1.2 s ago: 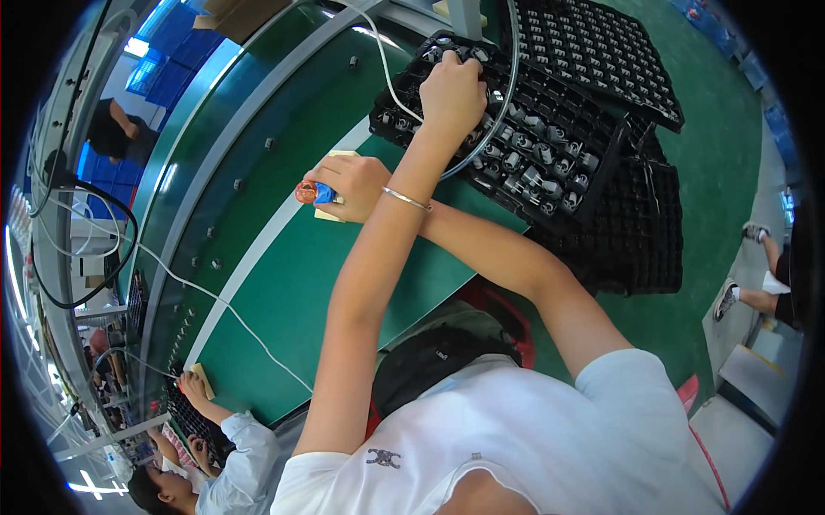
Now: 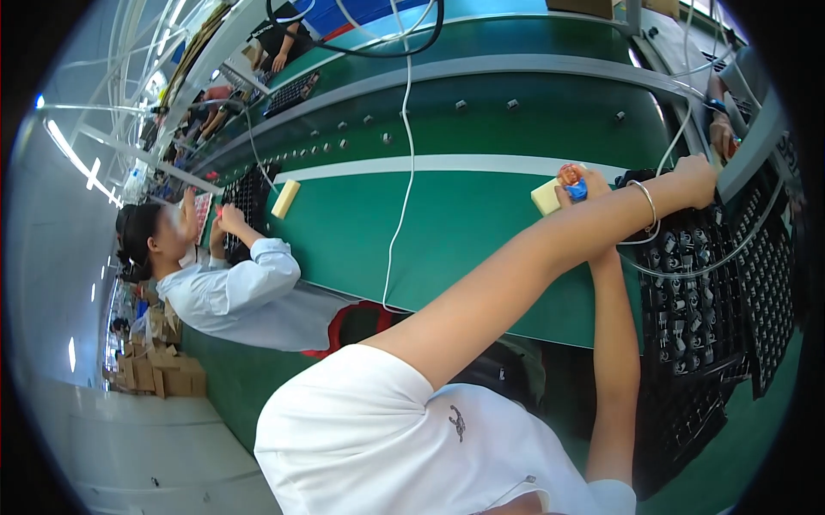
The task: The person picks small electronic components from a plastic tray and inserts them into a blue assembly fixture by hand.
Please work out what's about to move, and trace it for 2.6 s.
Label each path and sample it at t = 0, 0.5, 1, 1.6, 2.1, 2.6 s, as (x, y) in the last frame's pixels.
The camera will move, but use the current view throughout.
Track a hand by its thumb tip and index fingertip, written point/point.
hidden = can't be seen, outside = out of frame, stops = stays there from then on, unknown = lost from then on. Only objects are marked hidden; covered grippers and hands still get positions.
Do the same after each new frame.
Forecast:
small metal electronic component: hidden (610, 179) (541, 177) hidden hidden hidden
left hand: (702, 189)/(700, 180) (619, 172)/(643, 168) (539, 178)/(548, 173) (543, 185)/(548, 172) (518, 179)/(528, 182) (520, 182)/(529, 184)
right hand: (556, 186)/(568, 167) (589, 173)/(599, 162) (567, 174)/(563, 176) (576, 178)/(574, 176) (559, 187)/(575, 174) (557, 187)/(573, 173)

